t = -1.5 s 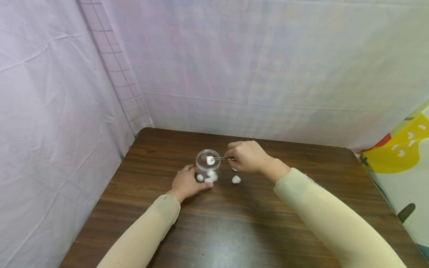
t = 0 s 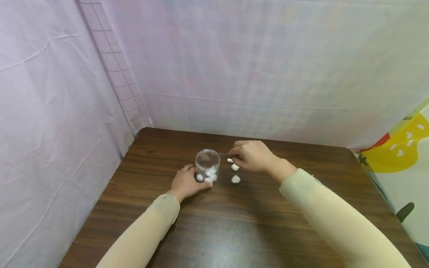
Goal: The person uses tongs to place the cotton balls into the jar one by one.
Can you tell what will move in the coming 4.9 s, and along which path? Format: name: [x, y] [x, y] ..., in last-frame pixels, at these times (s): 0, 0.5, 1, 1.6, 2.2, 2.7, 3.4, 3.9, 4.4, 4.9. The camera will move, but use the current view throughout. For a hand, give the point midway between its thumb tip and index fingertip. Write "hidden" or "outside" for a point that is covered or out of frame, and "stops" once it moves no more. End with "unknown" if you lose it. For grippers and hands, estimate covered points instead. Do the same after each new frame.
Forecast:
metal tweezers: [228, 155] [249, 165] [247, 177] [246, 178] [246, 179] [249, 177] [254, 169] [241, 151] [223, 150] [220, 154]
white cotton ball: [235, 179] [235, 179] [235, 179] [235, 179] [235, 180] [238, 177] [243, 170] [229, 152] [211, 152] [210, 157]
right hand: [238, 157] [259, 168] [258, 178] [256, 179] [255, 179] [260, 178] [265, 171] [252, 153] [235, 151] [233, 153]

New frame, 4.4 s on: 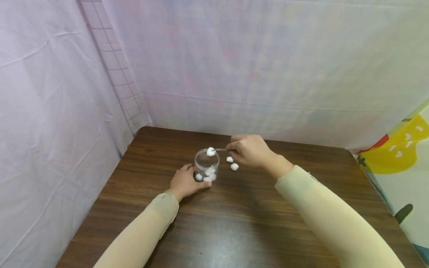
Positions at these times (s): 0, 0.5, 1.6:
metal tweezers: [223, 150] [220, 153] [241, 158]
right hand: [235, 151] [233, 153] [251, 160]

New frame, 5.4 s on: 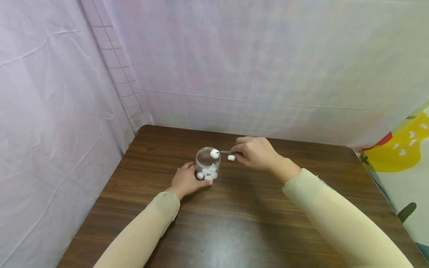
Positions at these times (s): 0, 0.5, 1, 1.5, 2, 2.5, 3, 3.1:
metal tweezers: [227, 152] [224, 154] [224, 155] [228, 152] [247, 154] [244, 158] stops
right hand: [239, 153] [237, 155] [237, 156] [239, 154] [254, 155] stops

